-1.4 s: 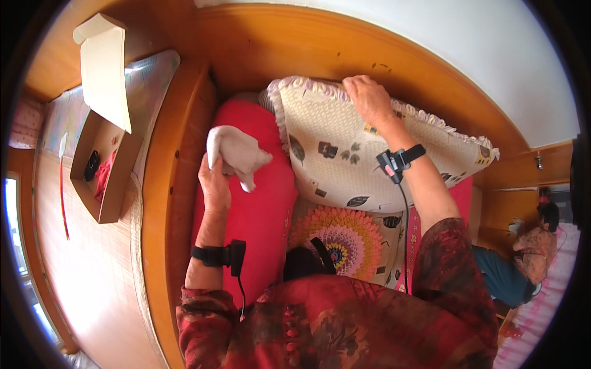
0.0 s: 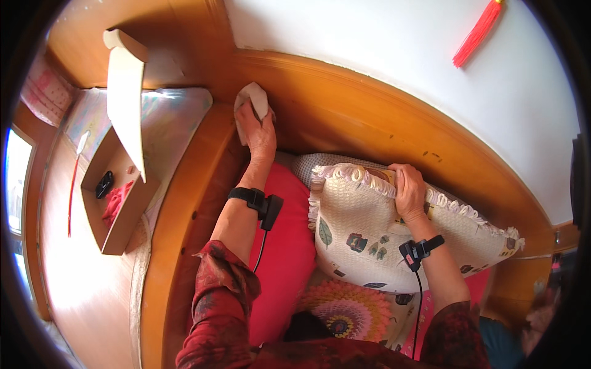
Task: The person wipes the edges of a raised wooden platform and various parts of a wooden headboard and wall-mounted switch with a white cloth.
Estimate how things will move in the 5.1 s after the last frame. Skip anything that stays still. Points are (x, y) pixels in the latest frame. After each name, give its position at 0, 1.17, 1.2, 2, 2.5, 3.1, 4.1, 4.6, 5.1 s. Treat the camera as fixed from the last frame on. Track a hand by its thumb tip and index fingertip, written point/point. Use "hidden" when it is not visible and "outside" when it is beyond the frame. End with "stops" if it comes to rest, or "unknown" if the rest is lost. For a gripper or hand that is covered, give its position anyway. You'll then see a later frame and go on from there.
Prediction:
white cloth: (251, 103) (343, 147) (337, 146) (304, 144) (276, 146) (288, 138) (257, 96) (239, 106) (295, 149)
left hand: (262, 110)/(252, 98) (355, 174)/(363, 158) (350, 171)/(358, 156) (310, 152)/(313, 144) (279, 140)/(277, 135) (296, 138)/(285, 129) (266, 106)/(259, 91) (243, 107)/(229, 97) (293, 148)/(289, 140)

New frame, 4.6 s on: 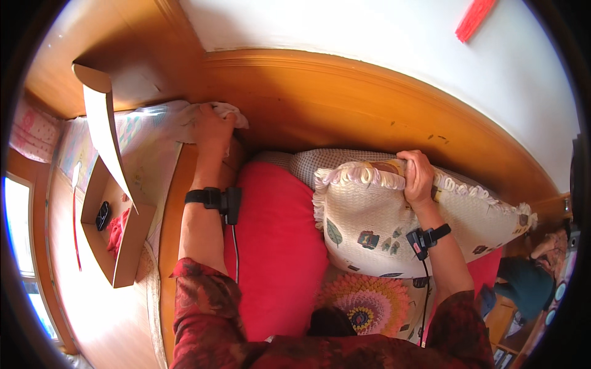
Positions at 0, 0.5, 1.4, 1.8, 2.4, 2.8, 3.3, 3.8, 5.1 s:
white cloth: (222, 113) (288, 149) (372, 144) (250, 119) (268, 98) (207, 70) (225, 59) (378, 148) (514, 155)
left hand: (226, 113)/(210, 106) (285, 148)/(280, 139) (357, 146)/(358, 131) (243, 116)/(234, 112) (296, 121)/(304, 109) (213, 79)/(202, 64) (267, 73)/(267, 54) (372, 178)/(383, 159) (174, 269)/(161, 254)
right hand: (409, 159)/(404, 156) (408, 162)/(403, 159) (409, 161)/(403, 159) (410, 161)/(403, 158) (409, 161)/(403, 158) (409, 160)/(404, 158) (409, 160)/(404, 158) (406, 158)/(400, 156) (517, 155)/(525, 144)

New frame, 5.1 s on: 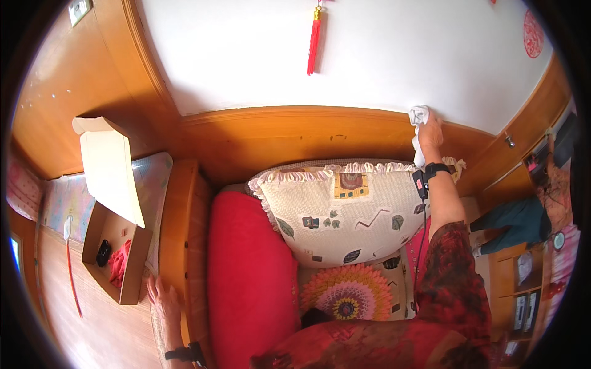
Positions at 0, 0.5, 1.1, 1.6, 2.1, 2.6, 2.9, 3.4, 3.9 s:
white cloth: (419, 125) (352, 116) (190, 124) (191, 124) (295, 119) (432, 129) (429, 132) (245, 122) (183, 164)
left hand: (170, 289)/(158, 277) (179, 291)/(164, 278) (183, 289)/(168, 278) (181, 287)/(167, 277) (174, 290)/(161, 278) (171, 292)/(159, 280) (173, 290)/(160, 278) (180, 289)/(166, 277) (180, 292)/(167, 280)
right hand: (421, 123)/(427, 111) (355, 119)/(357, 109) (197, 121)/(196, 115) (199, 120)/(199, 118) (315, 117)/(304, 109) (438, 124)/(436, 120) (432, 121)/(431, 117) (258, 119)/(250, 111) (188, 160)/(184, 158)

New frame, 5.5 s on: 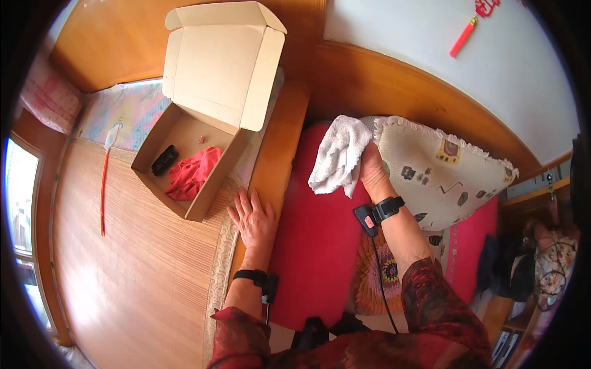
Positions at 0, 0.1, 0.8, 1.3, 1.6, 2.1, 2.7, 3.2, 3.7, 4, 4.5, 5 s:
white cloth: (339, 155) (338, 151) (313, 95) (290, 89) (277, 132) (275, 136) (290, 148) (284, 175) (252, 304) (256, 257) (293, 133) (268, 218)
right hand: (357, 133)/(343, 129) (354, 130)/(340, 125) (284, 96)/(283, 87) (298, 92)/(295, 88) (290, 136)/(284, 130) (292, 139)/(285, 133) (267, 171)/(263, 160) (264, 194)/(257, 183) (246, 333)/(236, 326) (247, 285)/(237, 280) (284, 144)/(283, 134) (263, 236)/(258, 222)

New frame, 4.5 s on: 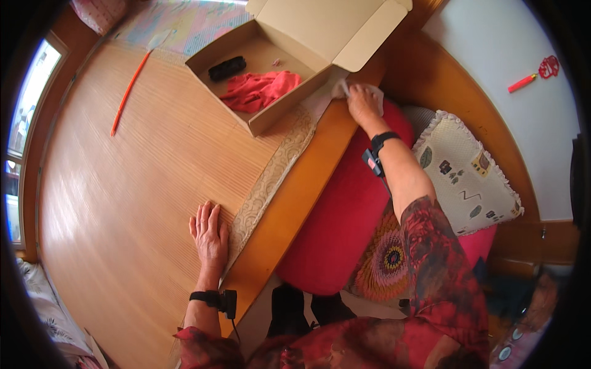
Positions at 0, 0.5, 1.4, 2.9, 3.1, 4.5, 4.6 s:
white cloth: (360, 92) (320, 158) (252, 285) (273, 287) (266, 275) (357, 106) (352, 113)
left hand: (222, 224)/(215, 207) (229, 216)/(220, 199) (203, 314)/(190, 303) (222, 246)/(218, 232) (229, 245)/(225, 229) (300, 199)/(296, 176) (299, 198)/(296, 175)
right hand: (349, 99)/(350, 90) (307, 175)/(308, 159) (253, 300)/(243, 291) (280, 276)/(274, 270) (269, 271)/(269, 261) (357, 114)/(361, 106) (352, 122)/(355, 114)

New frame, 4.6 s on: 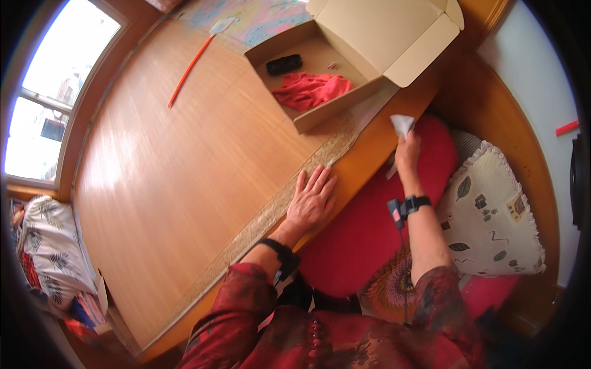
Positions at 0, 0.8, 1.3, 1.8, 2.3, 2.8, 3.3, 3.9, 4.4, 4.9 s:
white cloth: (402, 126) (330, 240) (305, 232) (329, 214) (320, 220) (270, 284) (357, 218) (305, 267) (294, 264) (256, 293)
left hand: (332, 198)/(333, 176) (200, 248)/(193, 239) (203, 244)/(194, 236) (203, 245)/(193, 236) (205, 244)/(194, 234) (204, 243)/(194, 234) (203, 244)/(193, 236) (207, 244)/(196, 235) (234, 265)/(218, 252) (255, 305)/(256, 291)
right hand: (399, 136)/(405, 128) (355, 218)/(342, 208) (321, 217)/(319, 209) (332, 199)/(345, 196) (315, 223)/(330, 215) (266, 281)/(269, 286) (357, 213)/(357, 209) (305, 261)/(303, 261) (294, 265)/(297, 244) (260, 290)/(256, 282)

